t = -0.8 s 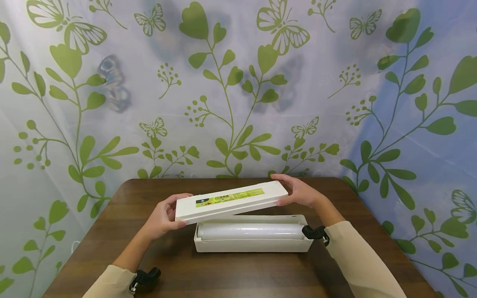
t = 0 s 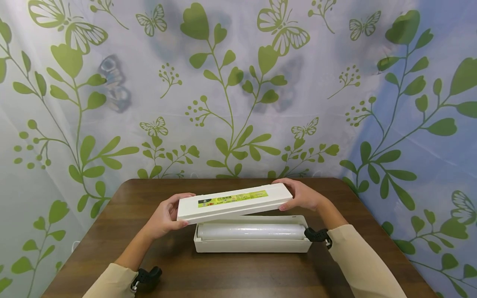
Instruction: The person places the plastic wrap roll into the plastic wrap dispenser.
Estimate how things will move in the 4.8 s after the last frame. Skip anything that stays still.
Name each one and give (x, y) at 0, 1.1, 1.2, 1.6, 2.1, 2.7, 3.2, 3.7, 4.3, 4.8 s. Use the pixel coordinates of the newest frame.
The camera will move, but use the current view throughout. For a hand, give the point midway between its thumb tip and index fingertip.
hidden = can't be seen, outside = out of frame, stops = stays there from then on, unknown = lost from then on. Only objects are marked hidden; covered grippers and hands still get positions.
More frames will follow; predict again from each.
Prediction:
white dispenser lid with green label: (235, 201) (239, 203) (240, 203) (242, 205) (245, 207) (249, 211) (251, 215) (252, 218) (254, 221) (254, 223)
left hand: (193, 209) (196, 208) (197, 208) (198, 208) (200, 210) (203, 213) (204, 216) (207, 220) (208, 223) (209, 225)
right hand: (279, 196) (285, 200) (286, 201) (288, 204) (293, 208) (297, 211) (299, 215) (300, 218) (302, 221) (302, 223)

